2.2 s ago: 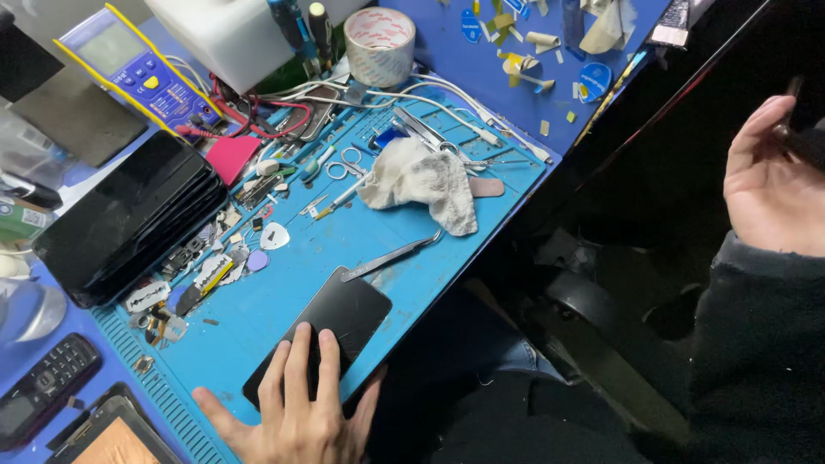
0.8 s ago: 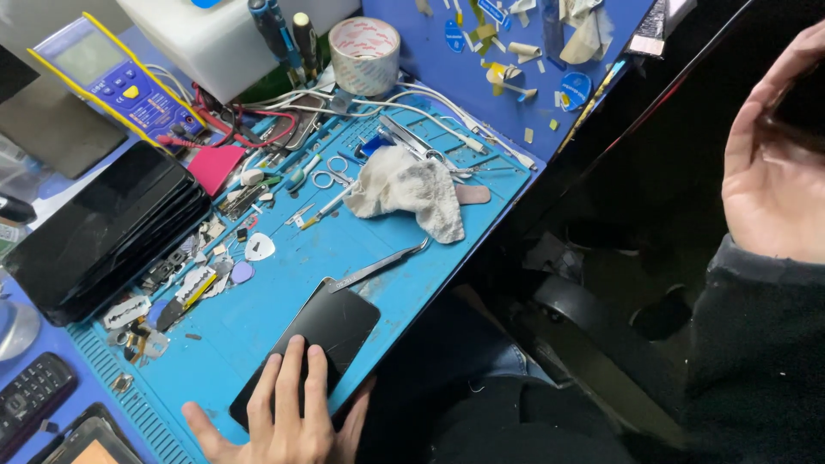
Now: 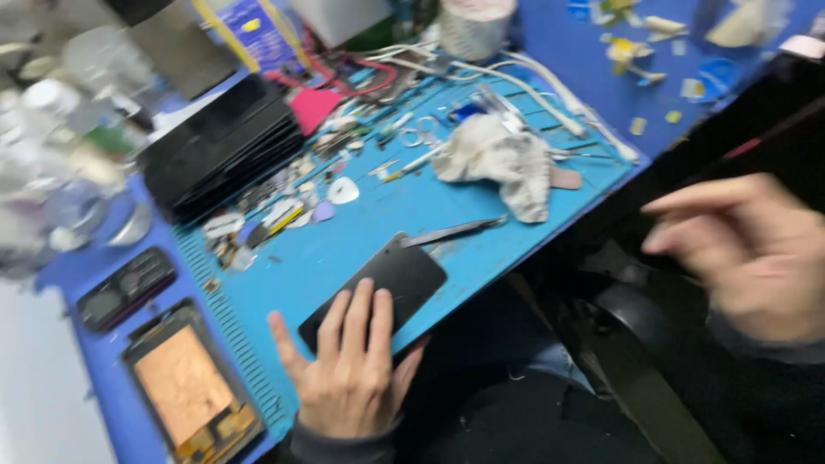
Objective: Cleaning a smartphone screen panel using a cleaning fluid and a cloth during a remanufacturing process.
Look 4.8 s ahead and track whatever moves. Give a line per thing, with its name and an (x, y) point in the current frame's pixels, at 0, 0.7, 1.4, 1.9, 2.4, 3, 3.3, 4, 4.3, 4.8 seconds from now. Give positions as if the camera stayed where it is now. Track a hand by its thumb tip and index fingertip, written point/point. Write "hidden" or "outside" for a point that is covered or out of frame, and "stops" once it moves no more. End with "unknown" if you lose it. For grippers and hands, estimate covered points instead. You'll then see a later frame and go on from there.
smartphone screen panel: (374, 296) (356, 313) (353, 326) (353, 326) (353, 326) (353, 326) (371, 324) (358, 319) (369, 317) (378, 324)
black curved tweezers: (454, 232) (470, 226) (465, 225) (457, 240) stops
thin syringe with yellow tip: (412, 165) (412, 165) (412, 165) (392, 199) (463, 129) (489, 199) (496, 178) (513, 178) (543, 186) (482, 188)
left hand: (425, 354)/(384, 306) (419, 346)/(369, 312) (398, 343)/(355, 284) (397, 342)/(358, 287) (385, 349)/(364, 281) (423, 343)/(361, 306) (412, 345)/(359, 305) (382, 331)/(380, 342) (401, 345)/(379, 328) (438, 313)/(423, 276)
right hand: (639, 282)/(629, 229) (478, 233)/(466, 213) (505, 213)/(485, 182) (403, 190)/(401, 179) (459, 151)/(459, 143) (452, 227)/(452, 224) (470, 192)/(465, 186) (451, 221)/(455, 200) (477, 234)/(479, 218) (441, 242)/(438, 227)

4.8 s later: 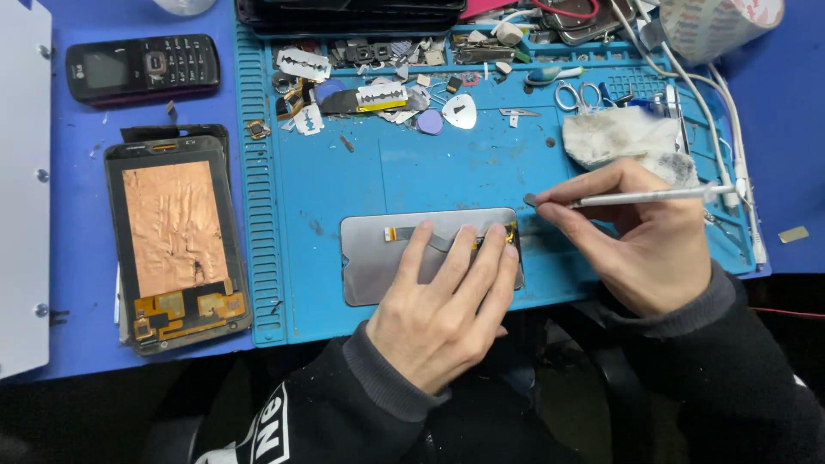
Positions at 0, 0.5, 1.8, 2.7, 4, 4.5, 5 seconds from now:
thin syringe with yellow tip: (651, 196) (605, 250) (610, 234) (610, 232) (608, 241) (598, 272) (603, 271)
left hand: (497, 290)/(510, 244) (487, 282)/(492, 252) (491, 287)/(494, 258) stops
right hand: (547, 217)/(559, 200) (521, 240)/(535, 226) (522, 239)/(536, 222) (522, 236)/(533, 221) (523, 242)/(535, 225) (520, 241)/(533, 238) (522, 240)/(536, 242)

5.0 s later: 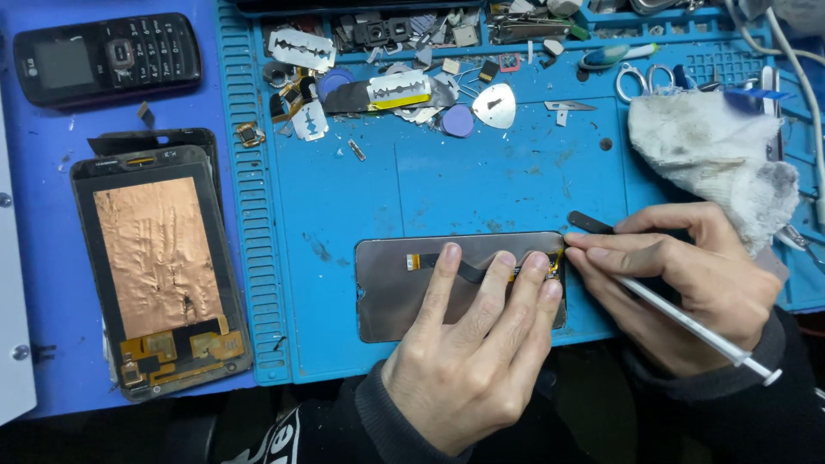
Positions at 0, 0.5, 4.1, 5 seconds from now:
thin syringe with yellow tip: (683, 320) (687, 320) (672, 303) (720, 218)
left hand: (537, 325)/(550, 285) (541, 327)/(553, 284) (507, 350)/(544, 327) (498, 344)/(494, 261)
right hand: (579, 260)/(599, 269) (579, 262)/(601, 267) (745, 400)/(766, 360) (708, 228)/(724, 196)

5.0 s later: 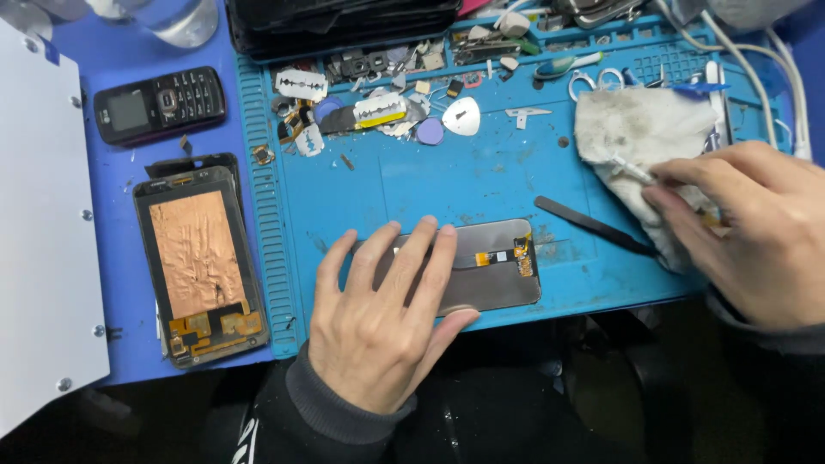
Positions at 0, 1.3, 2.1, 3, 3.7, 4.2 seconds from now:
thin syringe with yellow tip: (651, 180) hidden (714, 234) stops
stained white cloth: (642, 144) (802, 371) outside outside outside outside
clear spray bottle: (178, 19) (178, 19) (178, 19) outside outside (181, 200)
left hand: (468, 307)/(450, 229) (508, 432)/(494, 299) outside/(224, 397) outside outside outside
right hand: (657, 196)/(664, 165) (732, 376)/(752, 338) outside outside outside unknown

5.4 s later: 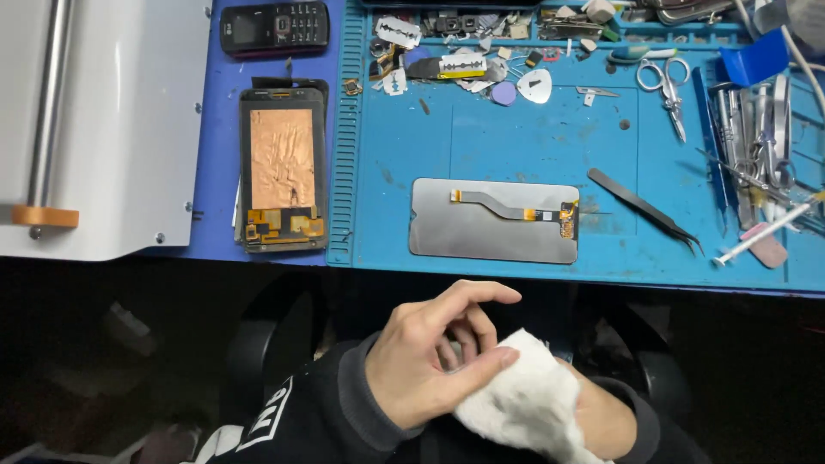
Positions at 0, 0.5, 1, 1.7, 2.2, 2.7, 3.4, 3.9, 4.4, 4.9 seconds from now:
smartphone screen panel: (494, 220) (494, 220) (507, 262) (512, 179) (489, 161) (484, 158) (478, 157) (472, 159) (440, 149) (485, 181)
stained white cloth: (526, 400) (618, 359) (721, 314) (599, 303) (594, 319) (576, 324) (571, 301) (562, 304) (557, 328) (571, 308)
left hand: (500, 359)/(510, 305) (536, 270)/(522, 185) (534, 301)/(513, 219) (537, 226)/(494, 150) (494, 165)/(472, 119) (500, 170)/(477, 130) (501, 170)/(483, 139) (499, 177)/(484, 137) (454, 150)/(438, 115) (504, 189)/(488, 150)

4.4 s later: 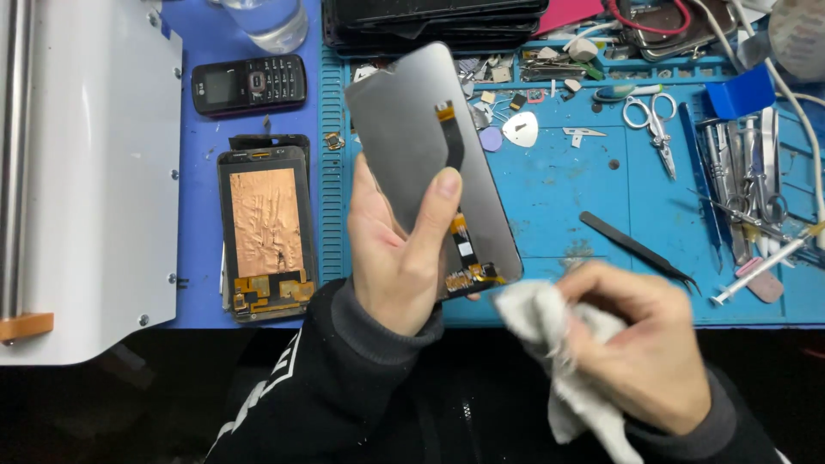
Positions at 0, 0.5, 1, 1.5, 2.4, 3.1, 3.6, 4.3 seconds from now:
smartphone screen panel: (433, 174) (486, 209) (477, 201) (531, 261) (549, 289) (479, 221) (434, 197) (526, 268)
stained white cloth: (565, 361) (578, 336) (572, 348) (607, 320) (620, 262) (577, 359) (566, 377) (599, 315)
left hand: (453, 183)/(430, 139) (510, 224)/(489, 175) (513, 233)/(495, 177) (544, 274)/(533, 210) (562, 309)/(554, 228) (508, 249)/(502, 197) (452, 206)/(443, 156) (533, 278)/(527, 211)
right hand: (557, 328)/(556, 314) (558, 273)/(563, 261) (557, 282)/(566, 268) (586, 268)/(594, 254) (602, 210)/(618, 208) (558, 293)/(569, 284) (554, 351)/(559, 348) (573, 273)/(586, 267)

